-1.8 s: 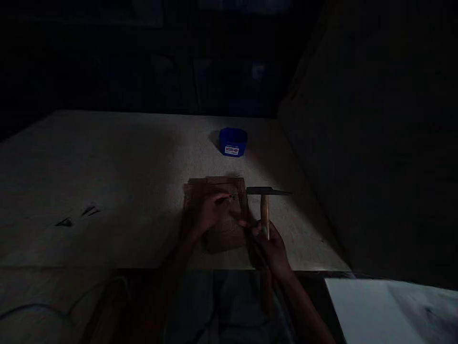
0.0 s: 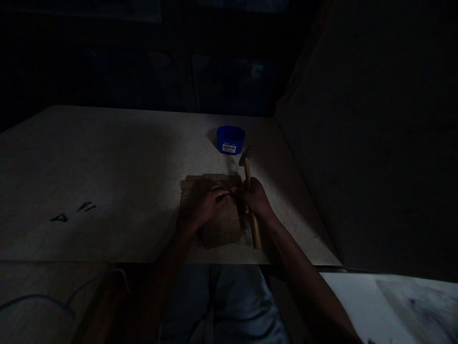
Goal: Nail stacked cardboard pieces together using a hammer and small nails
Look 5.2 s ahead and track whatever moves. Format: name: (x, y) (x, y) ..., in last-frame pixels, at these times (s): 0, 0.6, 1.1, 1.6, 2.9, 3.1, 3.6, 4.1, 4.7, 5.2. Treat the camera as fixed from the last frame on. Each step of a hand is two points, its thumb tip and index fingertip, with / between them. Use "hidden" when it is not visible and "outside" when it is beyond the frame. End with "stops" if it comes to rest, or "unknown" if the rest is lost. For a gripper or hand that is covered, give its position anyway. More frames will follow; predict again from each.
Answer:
wooden-handled hammer: (249, 185) (245, 187) (246, 187) (251, 187) (255, 211) (253, 210) (255, 211) (259, 210) (258, 214) (259, 223)
left hand: (228, 196)/(233, 196) (227, 196)/(232, 196) (228, 195)/(233, 196) (228, 197)/(233, 197) (228, 197)/(230, 204) (228, 198)/(229, 205) (228, 198)/(231, 203) (229, 198)/(232, 201) (229, 197)/(232, 196) (219, 192)/(223, 183)
right hand: (231, 189)/(245, 186) (227, 191)/(240, 187) (228, 190)/(241, 188) (237, 183)/(244, 188) (249, 213)/(250, 222) (248, 212)/(248, 220) (249, 212)/(248, 220) (252, 211)/(251, 220) (252, 215)/(253, 225) (253, 225)/(254, 235)

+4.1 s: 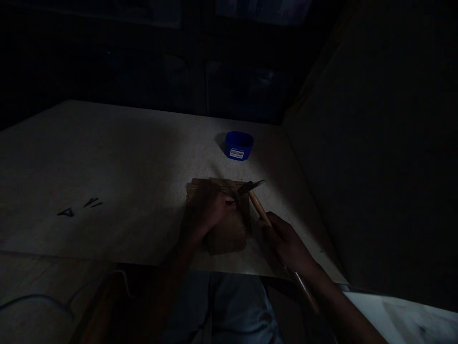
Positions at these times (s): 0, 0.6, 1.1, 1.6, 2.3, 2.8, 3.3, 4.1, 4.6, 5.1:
wooden-handled hammer: (266, 220) (265, 224) (266, 233) (270, 241) (274, 257) (277, 269) (274, 244) (260, 239) (260, 243) (262, 243)
small dark nail: (97, 204) (97, 204) (97, 204) (97, 204) (88, 210) (142, 201) (181, 201) (231, 201) stops
left hand: (234, 204)/(237, 208) (234, 204)/(237, 203) (225, 197)/(229, 189) (143, 195)/(145, 190) (98, 211)/(105, 207) (132, 203)/(136, 199) unknown
right hand: (259, 221)/(257, 230) (259, 225)/(258, 235) (259, 235)/(259, 245) (263, 246)/(266, 259) unknown

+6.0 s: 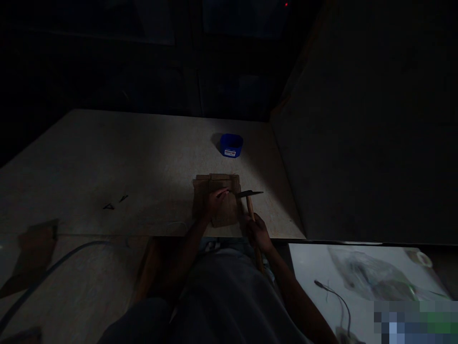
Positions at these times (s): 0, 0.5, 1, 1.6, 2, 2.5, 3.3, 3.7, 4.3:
wooden-handled hammer: (253, 217) (246, 215) (246, 215) (247, 210) (246, 205) (244, 206) (246, 203) (247, 208) (244, 209)
right hand: (247, 216)/(248, 222) (240, 216)/(240, 221) (240, 215)/(240, 220) (242, 210)/(244, 216) (241, 205)/(241, 211) (239, 207)/(239, 211) (242, 204)/(243, 209) (241, 207)/(243, 213) (239, 206)/(237, 211)

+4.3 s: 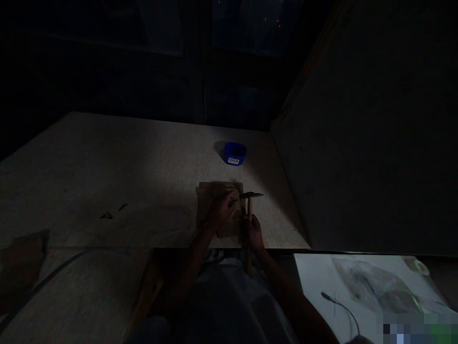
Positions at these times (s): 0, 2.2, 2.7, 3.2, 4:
wooden-handled hammer: (250, 218) hidden (256, 224) stops
small dark nail: hidden hidden (103, 220) (105, 213) (224, 199)
left hand: (234, 204)/(236, 192) (122, 221)/(112, 217) (101, 225)/(107, 220) (104, 215)/(110, 212) (225, 198)/(224, 196)

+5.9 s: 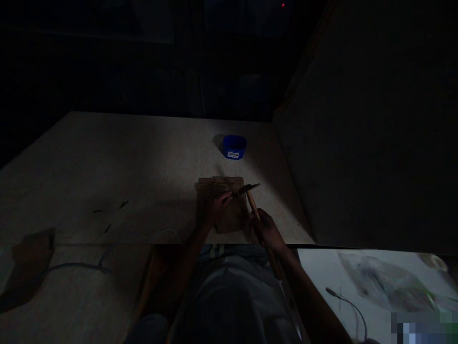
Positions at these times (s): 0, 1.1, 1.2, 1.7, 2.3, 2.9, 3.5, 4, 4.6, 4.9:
wooden-handled hammer: (257, 215) (247, 211) (248, 210) (246, 209) (251, 208) (257, 213) (259, 218) (257, 216) stops
left hand: (231, 198)/(233, 192) (230, 199)/(232, 193) (230, 199)/(232, 193) (231, 199)/(233, 194) (231, 199)/(234, 193) (233, 200)/(234, 190) (236, 197)/(237, 197) (237, 196)/(237, 197) (235, 198)/(238, 195) (218, 198)/(219, 187)
right hand: (250, 214)/(252, 219) (242, 214)/(242, 216) (243, 213)/(243, 216) (244, 214)/(244, 217) (247, 211)/(246, 214) (251, 213)/(254, 220) stops

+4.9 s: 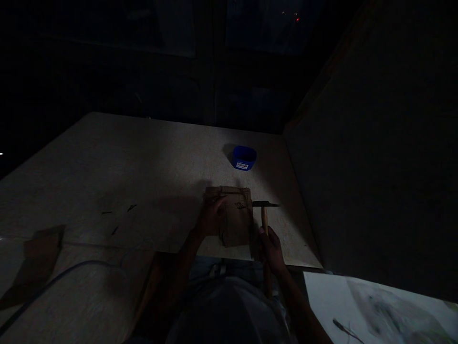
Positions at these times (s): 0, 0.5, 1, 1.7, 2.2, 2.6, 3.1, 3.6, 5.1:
wooden-handled hammer: (266, 229) (261, 227) (258, 235) (271, 255) (276, 251) (268, 247) (261, 243) (261, 244) (251, 223)
small dark nail: (114, 230) (102, 238) (90, 245) (203, 219) (230, 212) (235, 204) stops
left hand: (224, 209)/(227, 198) (132, 229)/(120, 226) (107, 240)/(114, 236) (207, 211)/(207, 209) (232, 204)/(228, 201) (236, 207)/(236, 202) stops
right hand: (260, 228)/(261, 237) (255, 230)/(256, 235) (254, 239)/(255, 245) (267, 255)/(268, 263) (271, 249)/(270, 255) (264, 248)/(263, 255) (257, 245)/(255, 249) (257, 244)/(254, 249) (249, 226)/(247, 230)

